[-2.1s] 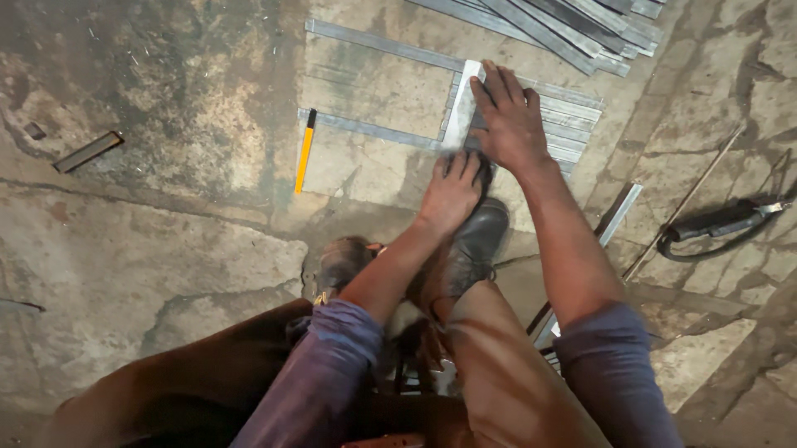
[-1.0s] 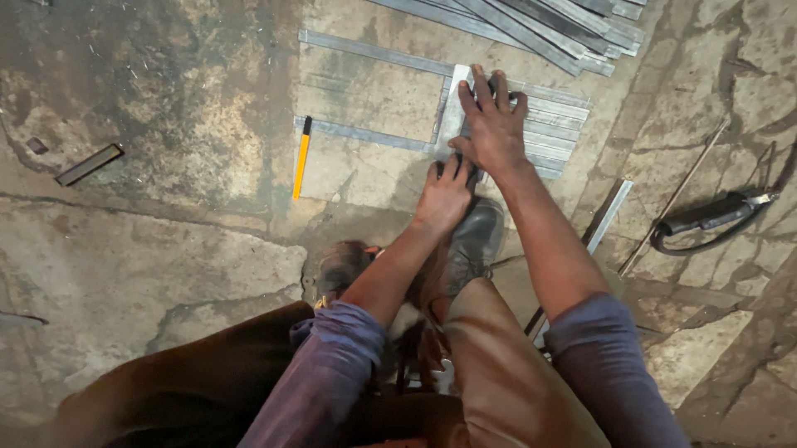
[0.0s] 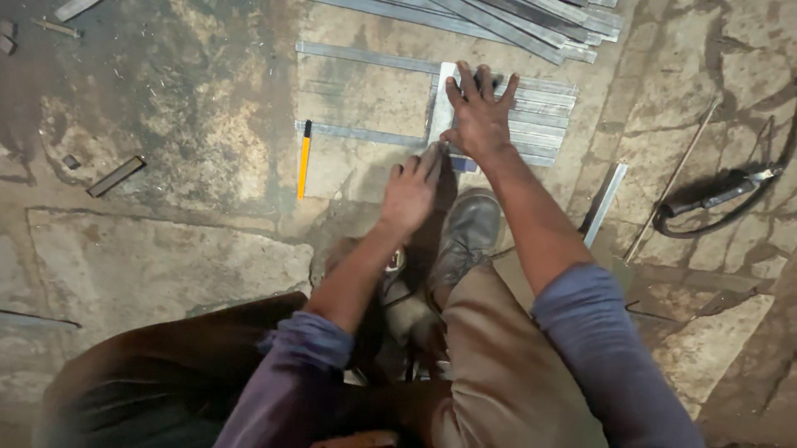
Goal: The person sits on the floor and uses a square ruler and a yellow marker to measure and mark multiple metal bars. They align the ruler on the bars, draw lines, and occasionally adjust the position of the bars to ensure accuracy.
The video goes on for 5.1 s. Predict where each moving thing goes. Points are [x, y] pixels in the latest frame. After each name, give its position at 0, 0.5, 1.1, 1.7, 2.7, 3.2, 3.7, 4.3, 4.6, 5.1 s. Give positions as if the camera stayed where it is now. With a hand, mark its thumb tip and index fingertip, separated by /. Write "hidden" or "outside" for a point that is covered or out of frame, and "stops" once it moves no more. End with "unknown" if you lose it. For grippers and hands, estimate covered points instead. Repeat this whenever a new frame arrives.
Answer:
yellow marker: [304, 159] [304, 159] [305, 143] [392, 101] [425, 87] [424, 94] [424, 116] [420, 113] [428, 96] [424, 122]
left hand: [426, 184]/[429, 160] [441, 191]/[439, 166] [317, 150]/[297, 142] [392, 104]/[387, 97] [427, 91]/[423, 90] [433, 96]/[428, 95] [423, 124]/[421, 122] [417, 127]/[413, 126] [428, 100]/[423, 105] [423, 130]/[422, 130]
right hand: [445, 142]/[450, 83] [443, 141]/[454, 79] [445, 137]/[455, 76] [442, 138]/[451, 79] [452, 118]/[449, 76] [449, 122]/[447, 81] stops

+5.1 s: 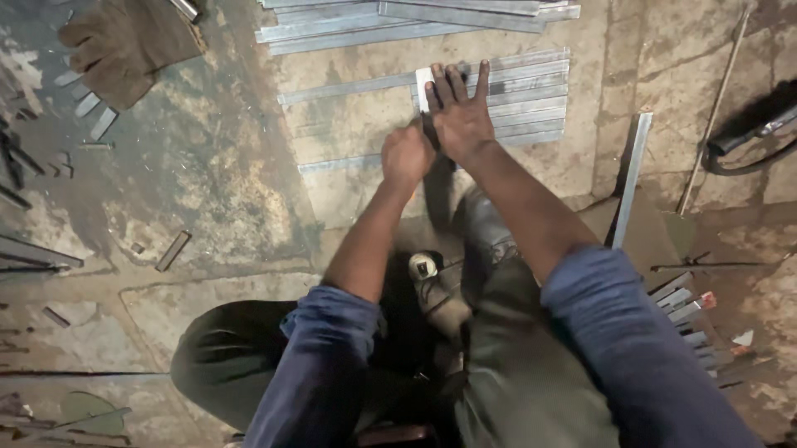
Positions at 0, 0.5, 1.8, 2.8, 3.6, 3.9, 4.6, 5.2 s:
yellow marker: [418, 126] [399, 201] [389, 223] stops
metal square ruler: [427, 112] [429, 131] [429, 232] stops
short flat metal bar: hidden hidden [489, 128] [512, 134] [370, 133] [425, 282] [446, 323] [443, 316]
short flat metal bar: hidden hidden [489, 117] [506, 117] [556, 155] [502, 232] [476, 289] [471, 285]
left hand: [423, 133]/[423, 132] [400, 201]/[400, 188] [417, 140]/[411, 115] [450, 148]/[434, 147] [311, 127]/[311, 119] [369, 212]/[380, 193] [424, 257]/[428, 232] [435, 263]/[436, 237]
right hand: [440, 119]/[432, 82] [437, 149]/[431, 91] [569, 123]/[577, 97] [601, 98]/[586, 94] [554, 158]/[554, 138] [513, 239]/[496, 199] [481, 293]/[467, 254] [476, 293]/[464, 251]

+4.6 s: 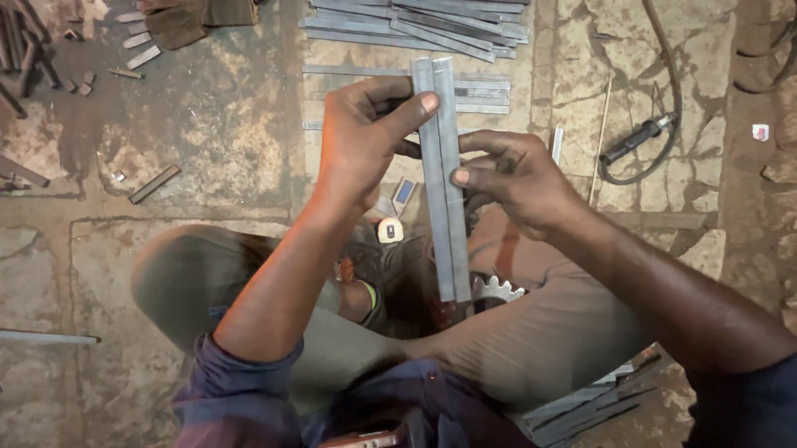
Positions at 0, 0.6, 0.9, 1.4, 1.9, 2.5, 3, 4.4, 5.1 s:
short flat metal bar: [435, 180] [433, 173] [433, 172] [430, 168] [436, 164] [432, 186] [418, 158] [422, 113] [440, 58]
short flat metal bar: [453, 180] [450, 173] [450, 169] [446, 166] [452, 161] [448, 187] [427, 151] [424, 106] hidden
bunch of short metal bars: [479, 96] [479, 96] [479, 96] [479, 96] [479, 96] [479, 96] [479, 96] [479, 96] [452, 103]
left hand: [432, 98]/[432, 96] [439, 108]/[437, 102] [437, 108]/[437, 99] [437, 107]/[436, 98] [447, 113]/[443, 104] [435, 102]/[431, 100] [397, 119]/[393, 115] [367, 102]/[364, 100] [403, 122]/[389, 100]
right hand: [459, 176]/[448, 154] [456, 173]/[447, 147] [456, 169]/[450, 139] [455, 172]/[446, 144] [458, 174]/[447, 143] [451, 167]/[442, 143] [434, 162]/[426, 146] [483, 123]/[485, 108] [514, 122]/[517, 103]

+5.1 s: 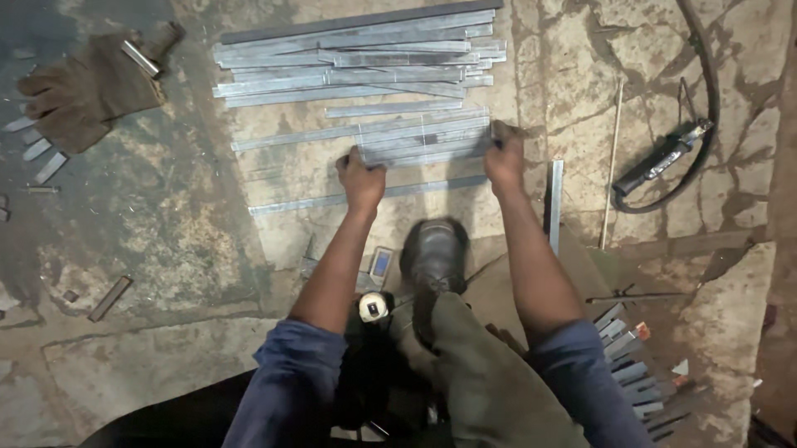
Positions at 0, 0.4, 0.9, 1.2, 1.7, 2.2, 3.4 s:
bunch of short metal bars: [423, 142] [423, 152] [424, 148] [425, 147] [423, 146] [407, 87] [435, 52]
left hand: [377, 167]/[360, 148] [372, 167]/[356, 151] [391, 155]/[351, 141] [389, 155]/[355, 142] [389, 157]/[352, 145] [363, 106]/[312, 82] [410, 98]/[420, 22]
right hand: [494, 146]/[495, 125] [489, 157]/[488, 133] [481, 151]/[483, 129] [482, 155]/[486, 129] [477, 154]/[486, 128] [486, 104]/[505, 59] [399, 266]/[397, 227]

